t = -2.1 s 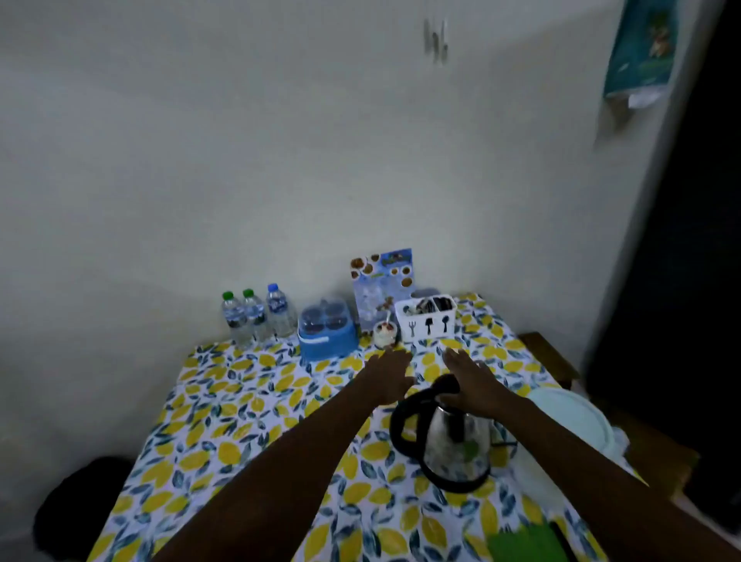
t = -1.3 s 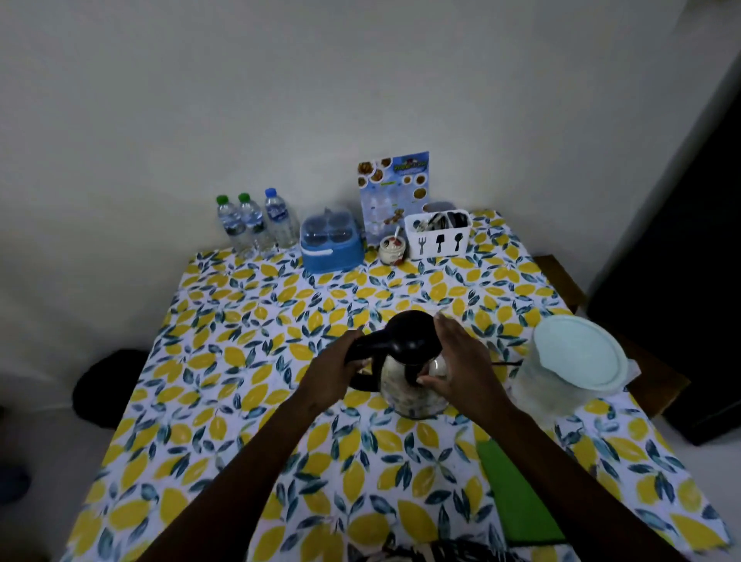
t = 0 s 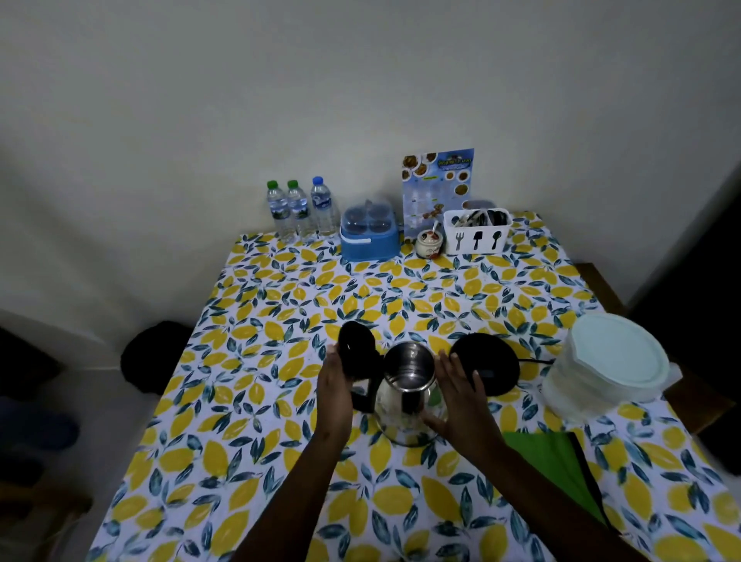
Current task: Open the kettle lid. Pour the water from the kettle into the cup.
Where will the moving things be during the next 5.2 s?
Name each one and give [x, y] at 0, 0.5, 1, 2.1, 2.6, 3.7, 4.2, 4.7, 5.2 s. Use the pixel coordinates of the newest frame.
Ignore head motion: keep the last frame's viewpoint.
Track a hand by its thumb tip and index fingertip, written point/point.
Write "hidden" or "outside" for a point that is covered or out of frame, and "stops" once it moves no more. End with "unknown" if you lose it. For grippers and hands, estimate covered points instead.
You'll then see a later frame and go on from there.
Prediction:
clear plastic pitcher with mint lid: [606, 367] [606, 367] [608, 361] [502, 360] [483, 349] [482, 348] [479, 347] [488, 350] [548, 367]
left hand: [339, 352]/[345, 343] [489, 354]/[494, 327] [646, 410]/[641, 351] [522, 398]/[527, 325] [502, 384]/[469, 308] [496, 377]/[452, 309] [492, 374]/[449, 306] [504, 381]/[491, 311] [561, 394]/[582, 339]
right hand: [418, 412]/[438, 357] [535, 399]/[560, 360] [681, 364]/[670, 370] [546, 331]/[557, 358] [490, 302]/[511, 320] [476, 304]/[489, 318] [472, 301]/[484, 312] [509, 309]/[517, 324] [595, 346]/[603, 366]

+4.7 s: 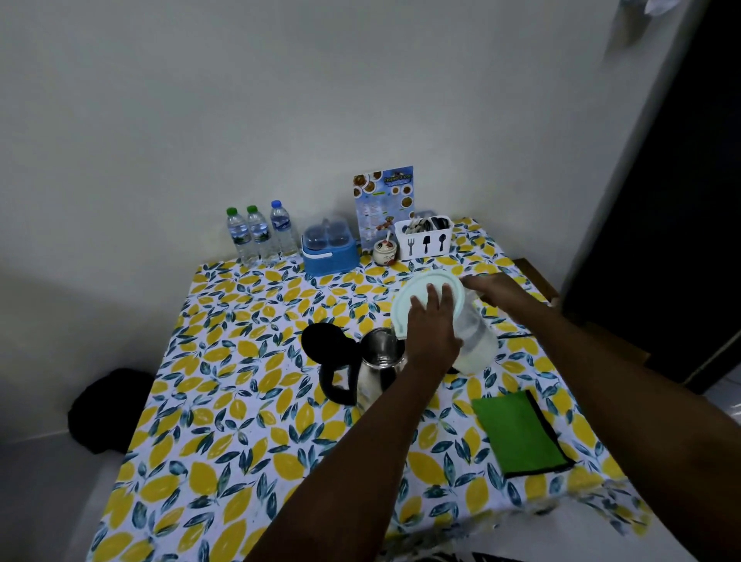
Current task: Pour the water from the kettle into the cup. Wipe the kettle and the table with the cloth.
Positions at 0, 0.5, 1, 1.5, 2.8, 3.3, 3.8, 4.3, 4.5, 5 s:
clear plastic pitcher with mint lid: [446, 320] [494, 333] [528, 325] [533, 327] stops
green cloth with black trim: [521, 433] [521, 433] [521, 433] [521, 433] [521, 433] [522, 426] [484, 401] [368, 331] [374, 345] [365, 341]
left hand: [462, 342]/[443, 286] [510, 350]/[518, 302] [547, 340]/[549, 308] [501, 336]/[497, 316] [401, 351]/[397, 331] [469, 413]/[470, 397] [455, 393]/[456, 379] [350, 359]/[345, 349] [346, 357]/[345, 353] [352, 356]/[347, 359]
right hand: [457, 281]/[465, 293] [529, 308]/[537, 322] [569, 307]/[556, 317] [539, 329]/[550, 306] [401, 387]/[419, 347] [482, 428]/[494, 397] [497, 401]/[492, 390] [367, 331]/[370, 321] [359, 351]/[363, 335] [347, 335]/[364, 342]

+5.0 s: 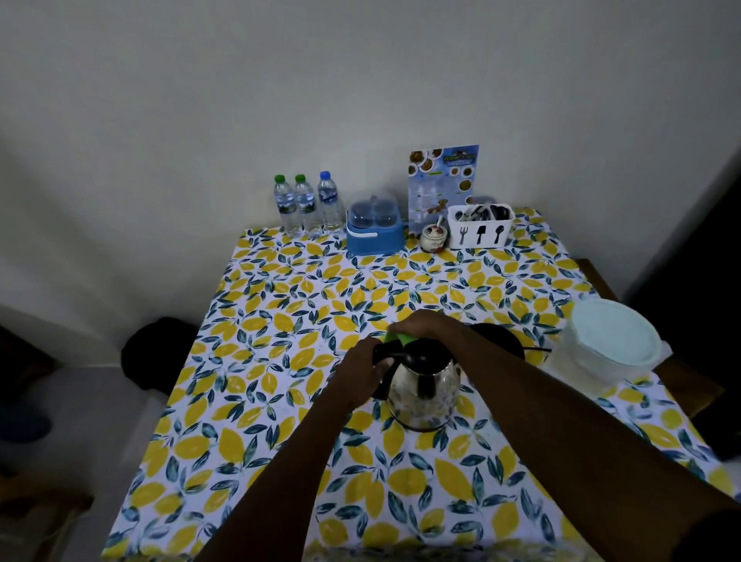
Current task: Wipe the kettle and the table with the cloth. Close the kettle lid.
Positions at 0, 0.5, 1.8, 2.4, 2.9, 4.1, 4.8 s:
steel electric kettle with black lid and handle: [421, 382] [422, 377] [417, 323] stops
green cloth with black trim: [405, 338] [461, 369] [452, 372] [438, 407] [422, 416] [415, 428] [542, 453]
left hand: [391, 355]/[385, 356] [391, 355]/[389, 348] [388, 319]/[384, 308] [352, 406]/[346, 385] [344, 445]/[332, 415] [370, 460]/[361, 431] [457, 440]/[445, 407]
right hand: [387, 331]/[404, 339] [459, 364]/[441, 357] [463, 364]/[454, 366] [414, 410]/[415, 385] [402, 421]/[394, 396] [407, 450]/[394, 424] [511, 431]/[512, 419]

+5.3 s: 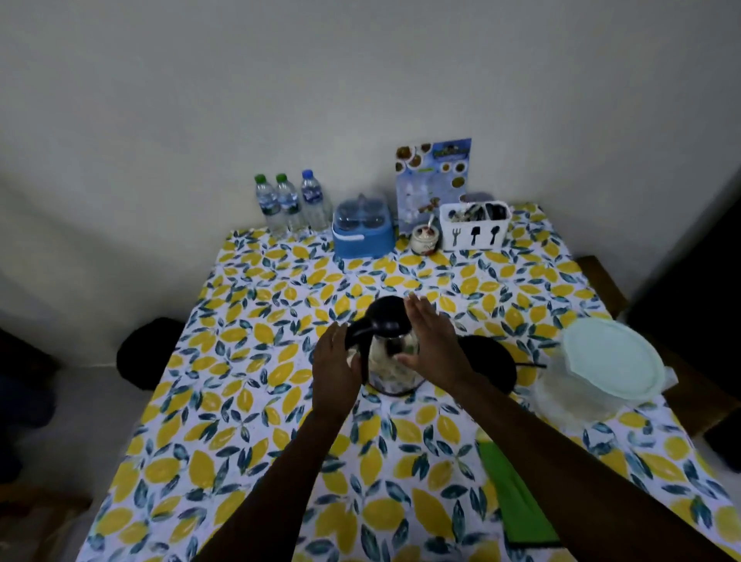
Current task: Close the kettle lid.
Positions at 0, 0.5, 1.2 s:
steel electric kettle with black lid and handle: [389, 345] [407, 331] [481, 343]
left hand: [357, 352]/[344, 328] [363, 329]/[361, 309] [449, 324]/[445, 304]
right hand: [392, 356]/[407, 299] [406, 341]/[422, 289] [483, 344]/[510, 300]

